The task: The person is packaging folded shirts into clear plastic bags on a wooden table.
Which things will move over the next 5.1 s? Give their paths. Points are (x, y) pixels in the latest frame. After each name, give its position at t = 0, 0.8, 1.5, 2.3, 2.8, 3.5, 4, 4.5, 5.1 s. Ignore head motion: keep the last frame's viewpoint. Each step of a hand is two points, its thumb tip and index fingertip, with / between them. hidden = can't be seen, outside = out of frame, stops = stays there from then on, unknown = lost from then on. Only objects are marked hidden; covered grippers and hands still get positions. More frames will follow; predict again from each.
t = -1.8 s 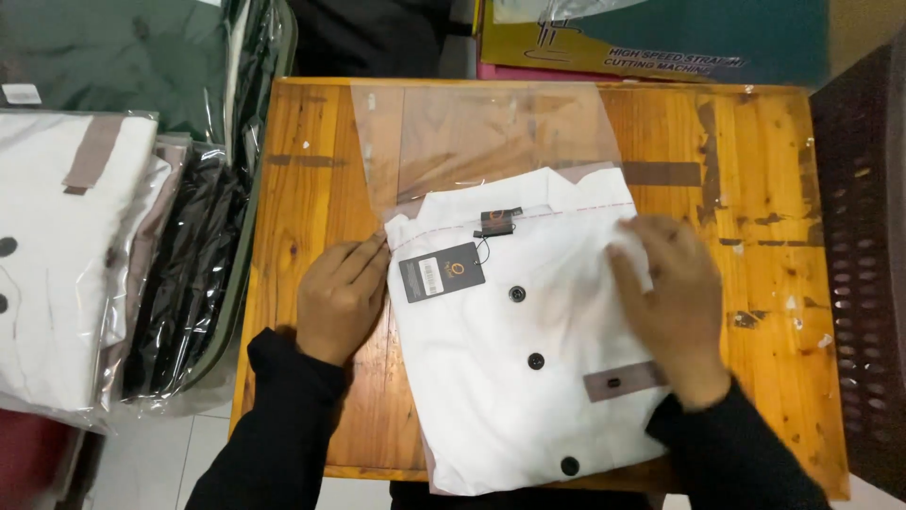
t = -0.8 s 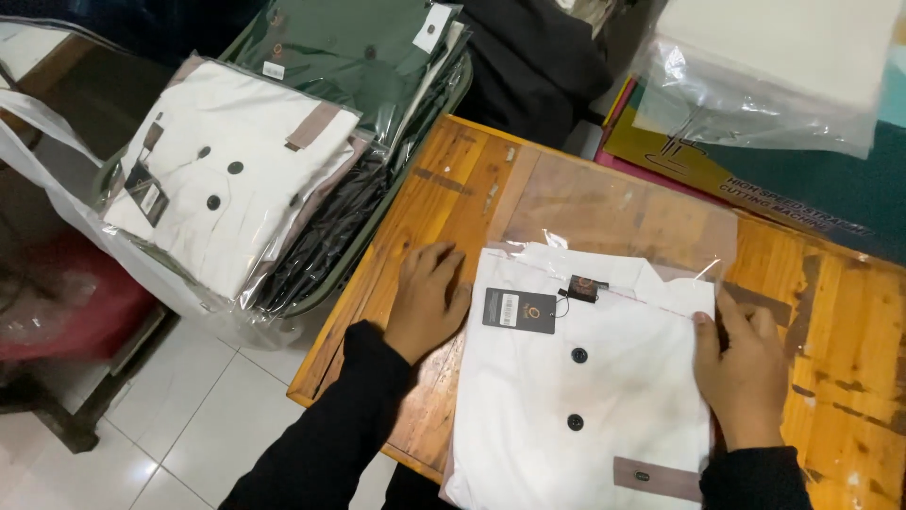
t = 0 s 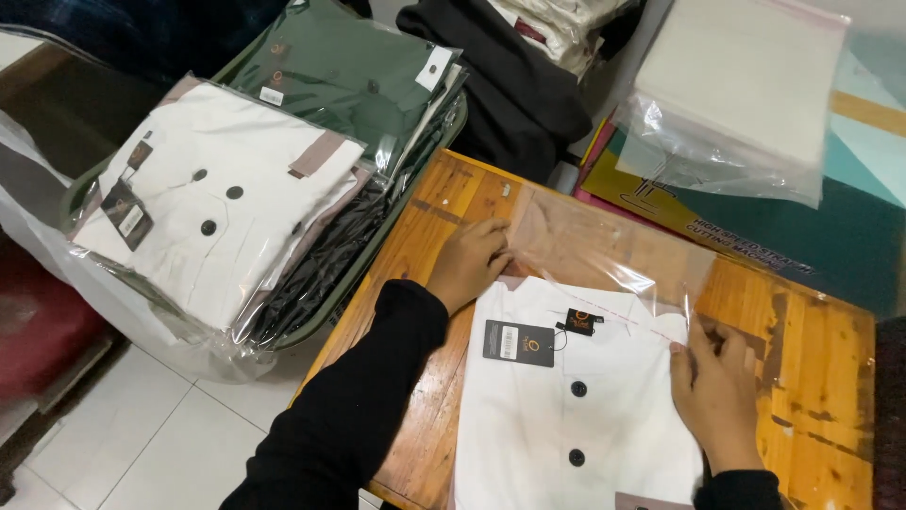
folded white shirt with mauve trim and black tag: (580, 425) (580, 425) (580, 425) (580, 425) (575, 430) (655, 466) (610, 508) (627, 493) (625, 494)
clear plastic bag: (606, 264) (595, 253) (601, 258) (605, 248) (580, 239) (551, 245) (535, 240) (548, 253) (547, 268)
left hand: (509, 254)/(498, 257) (497, 262)/(499, 258) (495, 269)/(500, 259) (509, 262)/(511, 257) (498, 259)/(501, 252) (510, 300)/(526, 274) (515, 313)/(508, 318) (521, 309)/(542, 297) (529, 296)/(527, 309)
right hand: (679, 348)/(685, 313) (506, 297)/(503, 270) (622, 289)/(625, 281) (609, 358)/(618, 350) (551, 317)/(566, 283) (619, 362)/(626, 319) (575, 432)/(566, 390) outside/(540, 503) outside

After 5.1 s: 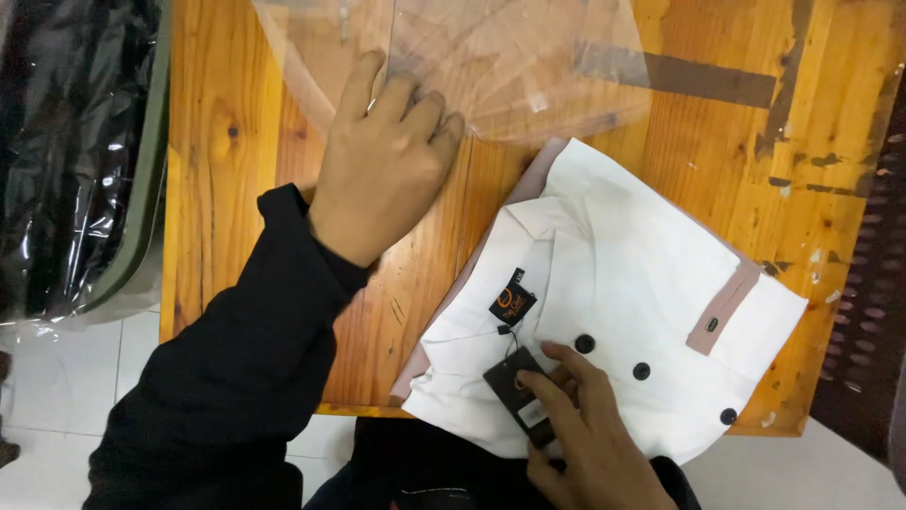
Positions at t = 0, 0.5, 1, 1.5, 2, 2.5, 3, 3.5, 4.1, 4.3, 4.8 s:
folded white shirt with mauve trim and black tag: (602, 315) (601, 316) (602, 315) (590, 305) (588, 302) (590, 311) (578, 312) (571, 316) (533, 263) (549, 239) (571, 218)
clear plastic bag: (453, 42) (455, 57) (461, 56) (461, 51) (475, 37) outside (437, 9) outside outside outside outside
left hand: (435, 104)/(437, 128) (437, 106)/(440, 132) (449, 121)/(443, 132) (449, 155)/(461, 100) (528, 254)/(475, 126) (447, 132)/(432, 113) (455, 158)/(444, 41) (456, 134)/(467, 60) (447, 116)/(456, 48) (446, 117)/(456, 49) (445, 128)/(454, 44)
right hand: (538, 443)/(523, 379) (647, 415)/(627, 368) (621, 394)/(607, 364) (606, 366)/(585, 353) (591, 392)/(636, 342) (647, 254)/(679, 183) (608, 182)/(618, 170) (581, 196)/(584, 187) (548, 110)/(575, 91) (579, 81)/(621, 54) (618, 65)/(662, 29)

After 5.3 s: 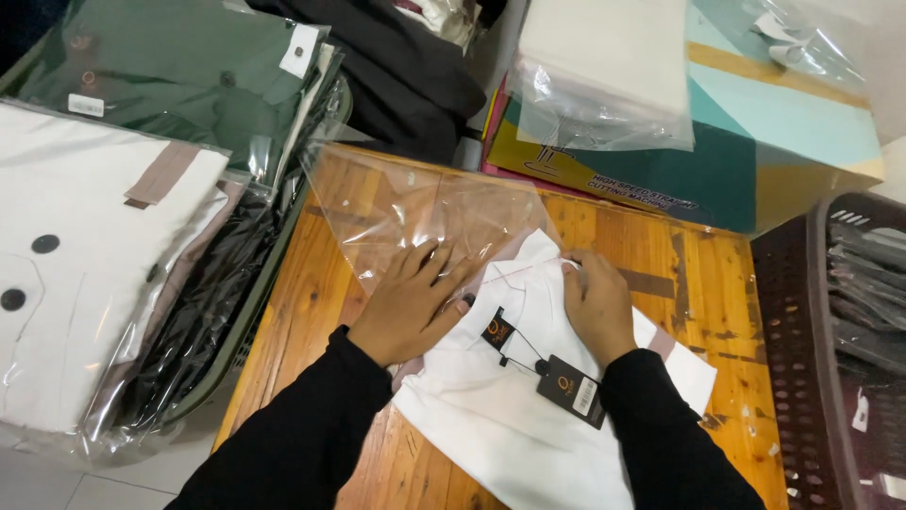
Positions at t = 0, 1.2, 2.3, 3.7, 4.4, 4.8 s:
folded white shirt with mauve trim and black tag: (552, 371) (582, 365) (580, 354) (531, 434) (526, 428) (528, 425)
clear plastic bag: (432, 234) (447, 229) (447, 225) (549, 262) stops
left hand: (466, 308)/(473, 261) (421, 326)/(407, 308) (421, 334)/(410, 343) (427, 328)/(463, 302) (422, 298)/(421, 263) (435, 313)/(418, 249)
right hand: (567, 265)/(565, 260) (418, 432)/(436, 370) (444, 367)/(436, 333) (632, 382)/(626, 369) (640, 315)/(645, 295) (641, 339)/(654, 295)

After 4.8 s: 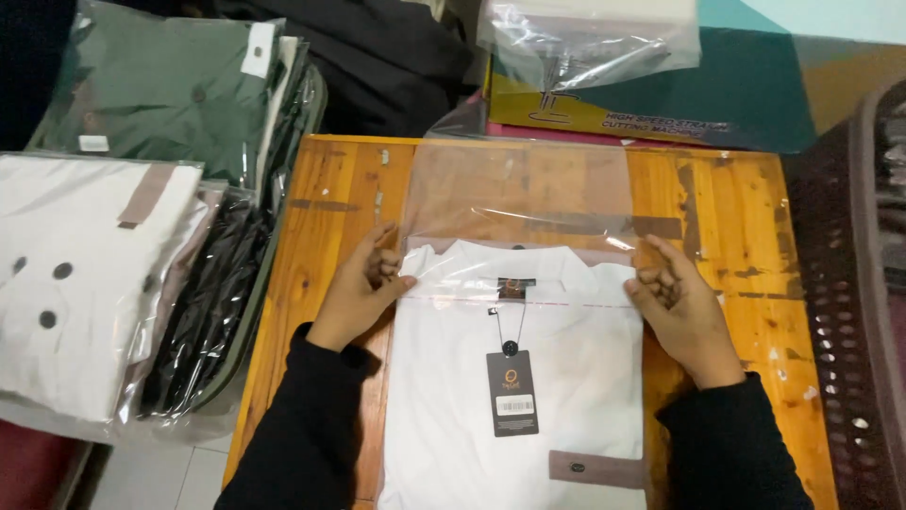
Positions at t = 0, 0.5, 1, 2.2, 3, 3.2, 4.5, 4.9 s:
clear plastic bag: (521, 217) (516, 219) (519, 211) (518, 222) (525, 233) (518, 234) (501, 250) (510, 255)
left hand: (411, 285)/(389, 225) (417, 289)/(397, 227) (418, 276)/(407, 241) (414, 298)/(416, 252) (409, 309)/(390, 262) (433, 301)/(427, 272) (399, 334)/(416, 322) (380, 334)/(383, 314)
right hand: (635, 286)/(649, 237) (626, 288)/(611, 245) (552, 335)/(533, 285) (604, 341)/(627, 280) (646, 351)/(657, 316) (626, 314)/(630, 293) (637, 350)/(616, 348) (636, 364)/(628, 371)

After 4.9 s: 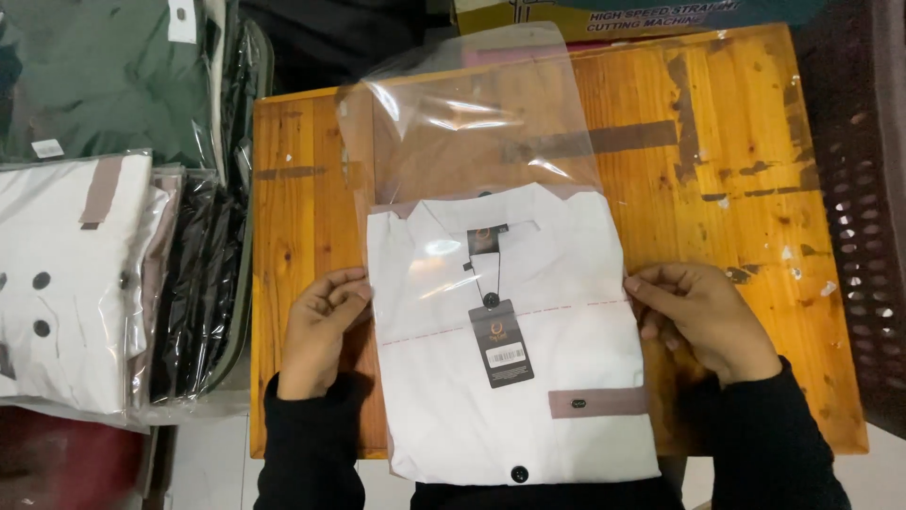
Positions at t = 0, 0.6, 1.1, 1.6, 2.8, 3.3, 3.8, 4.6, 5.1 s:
folded white shirt with mauve trim and black tag: (507, 337) (515, 341) (511, 300) (524, 281) (516, 273) (510, 269) (507, 215) (508, 196) (519, 237)
clear plastic bag: (484, 191) (501, 247) (506, 228) (517, 230) (512, 256) (509, 254) (506, 209) (508, 196) (521, 243)
left hand: (364, 293)/(366, 273) (381, 366)/(381, 338) (387, 313)/(381, 279) (399, 323)/(384, 281) (410, 372)/(388, 312) (445, 406)/(437, 341) (434, 351)/(421, 301) (440, 328)/(406, 290) (419, 350)/(411, 325)
right hand: (631, 284)/(624, 293) (659, 383)/(660, 403) (660, 333)/(649, 339) (678, 339)/(665, 351) (690, 374)/(698, 390) (601, 409)/(595, 324) (607, 364)/(591, 301) (622, 319)/(659, 279) (645, 348)/(671, 328)

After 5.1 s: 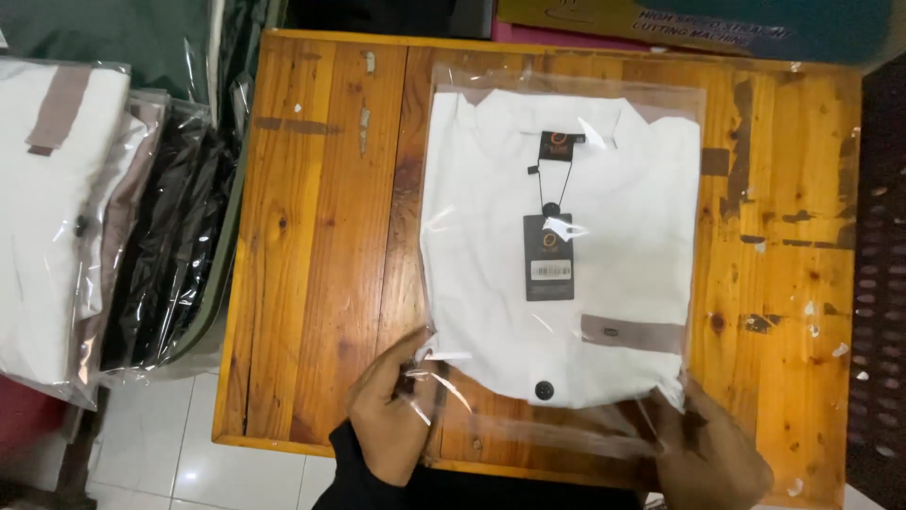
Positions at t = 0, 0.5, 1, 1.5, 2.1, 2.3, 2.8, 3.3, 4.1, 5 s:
folded white shirt with mauve trim and black tag: (558, 248) (553, 201) (548, 200) (556, 211) (582, 205) (585, 195) (577, 198) (566, 199) (564, 202) (569, 218)
clear plastic bag: (558, 255) (553, 215) (550, 220) (558, 226) (591, 219) (593, 210) (585, 210) (574, 210) (571, 212) (577, 231)
left hand: (427, 352)/(423, 324) (424, 301)/(403, 257) (423, 418)/(425, 310) (479, 392)/(465, 299) (542, 275)/(558, 212) (543, 262)/(559, 199) (537, 253)/(554, 198) (520, 216)/(518, 156) (519, 218)/(517, 156) (508, 234)/(506, 154)
right hand: (656, 380)/(686, 363) (682, 334)/(686, 312) (689, 399)/(705, 279) (591, 287)/(593, 216) (566, 423)/(596, 415) (556, 411)/(586, 399) (558, 391)/(553, 359) (545, 410)/(534, 380) (540, 407)/(529, 378) (633, 231)/(652, 153)

